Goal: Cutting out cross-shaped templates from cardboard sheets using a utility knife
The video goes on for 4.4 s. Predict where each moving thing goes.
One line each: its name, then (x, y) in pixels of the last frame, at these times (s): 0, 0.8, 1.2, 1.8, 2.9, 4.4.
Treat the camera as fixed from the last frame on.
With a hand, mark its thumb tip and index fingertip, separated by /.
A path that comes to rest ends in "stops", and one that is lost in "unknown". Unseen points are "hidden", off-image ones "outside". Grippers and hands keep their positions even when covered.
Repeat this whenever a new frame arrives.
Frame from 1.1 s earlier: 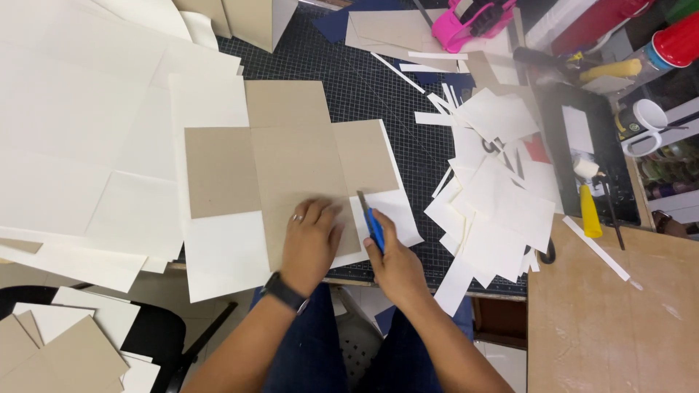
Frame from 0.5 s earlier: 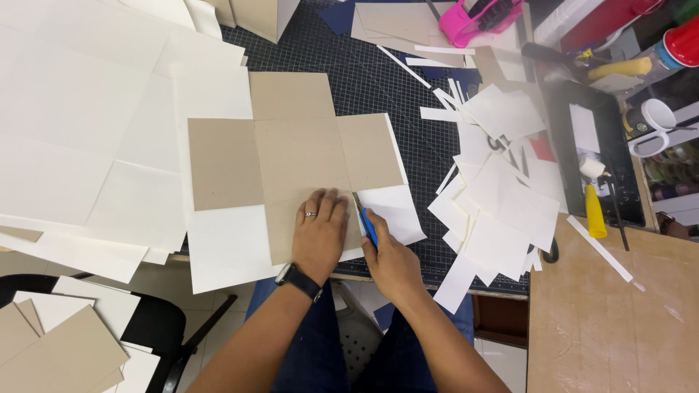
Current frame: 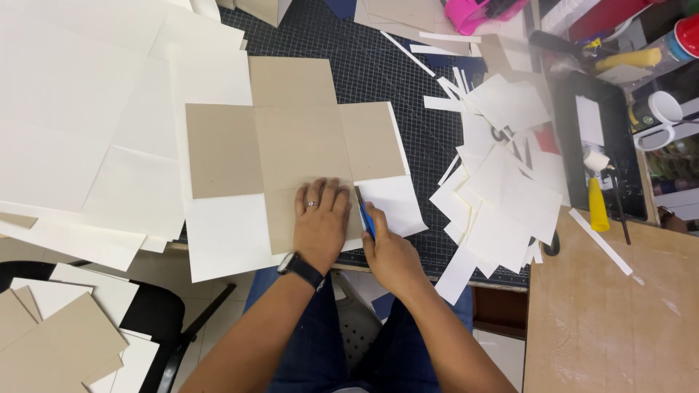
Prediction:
blue utility knife: (366, 217) (378, 277) (397, 273) (412, 242) (370, 235) (418, 151)
thin white paper strip: hidden hidden hidden hidden (398, 140) (402, 160)
left hand: (349, 207)/(346, 190) (346, 204)/(343, 192) (346, 205)/(343, 192) (345, 209)/(344, 193) (345, 210)/(344, 193) (385, 155)/(383, 135)
right hand: (367, 237)/(366, 212) (376, 297)/(380, 263) (395, 295)/(396, 257) (404, 263)/(414, 232) (371, 257)/(369, 230) (414, 165)/(422, 137)

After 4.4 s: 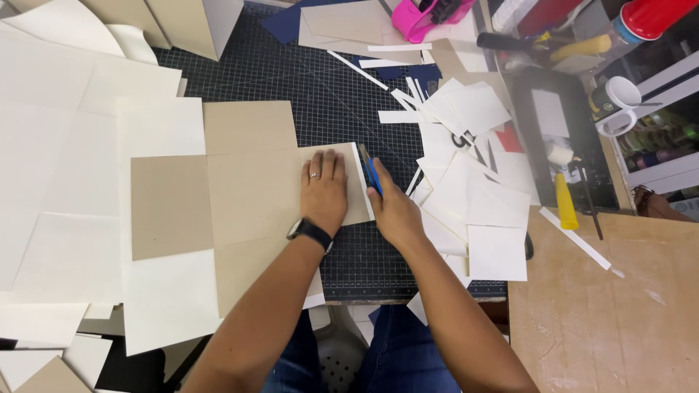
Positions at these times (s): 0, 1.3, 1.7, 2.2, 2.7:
blue utility knife: (372, 174) (370, 192) (378, 221) (387, 254) (400, 224)
thin white paper strip: (362, 181) (361, 180) (361, 180) (368, 181) (395, 188)
left hand: (346, 177)/(341, 157) (353, 189)/(345, 168) stops
right hand: (369, 188)/(375, 158) (371, 208)/(368, 184) (380, 243)/(377, 217) (389, 274)/(387, 246) (396, 244)/(399, 214)

